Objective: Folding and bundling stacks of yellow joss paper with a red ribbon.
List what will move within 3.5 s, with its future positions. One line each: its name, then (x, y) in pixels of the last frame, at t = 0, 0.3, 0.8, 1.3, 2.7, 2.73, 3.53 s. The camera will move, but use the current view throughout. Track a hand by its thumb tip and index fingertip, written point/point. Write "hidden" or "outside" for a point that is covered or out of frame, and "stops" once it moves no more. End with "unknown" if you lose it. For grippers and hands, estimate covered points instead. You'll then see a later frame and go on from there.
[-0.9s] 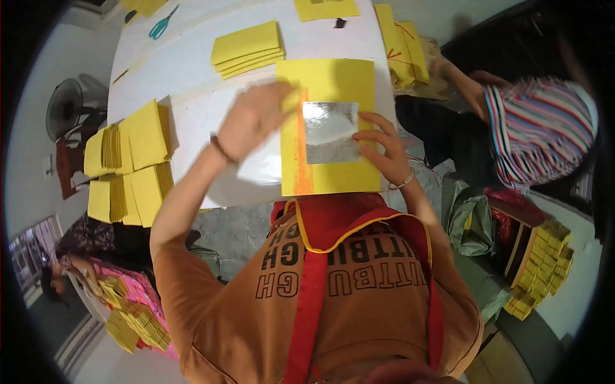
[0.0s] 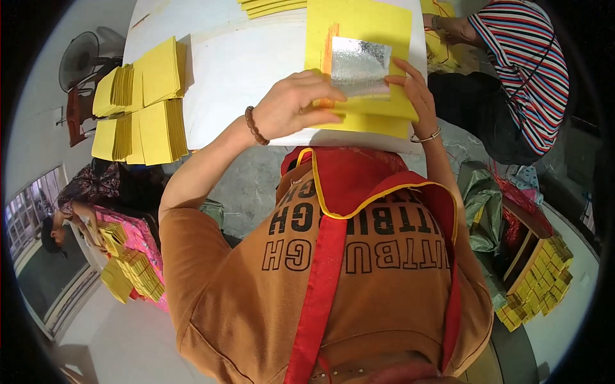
yellow joss paper sheet with silver foil: (361, 69) (363, 65) (359, 65) (359, 65) (349, 60) (350, 58) (356, 66)
left hand: (336, 125)/(340, 100) (335, 98)/(343, 90) (327, 136)/(352, 107) (322, 131)/(345, 98) (314, 76)/(321, 69) (313, 78)/(321, 70) (320, 113)/(345, 95)
right hand: (407, 83)/(388, 79) (411, 80)/(390, 80) (408, 78)/(387, 77) (410, 76)/(392, 66) (392, 97)/(394, 74) (390, 96)/(391, 73) (501, 96)/(485, 74)

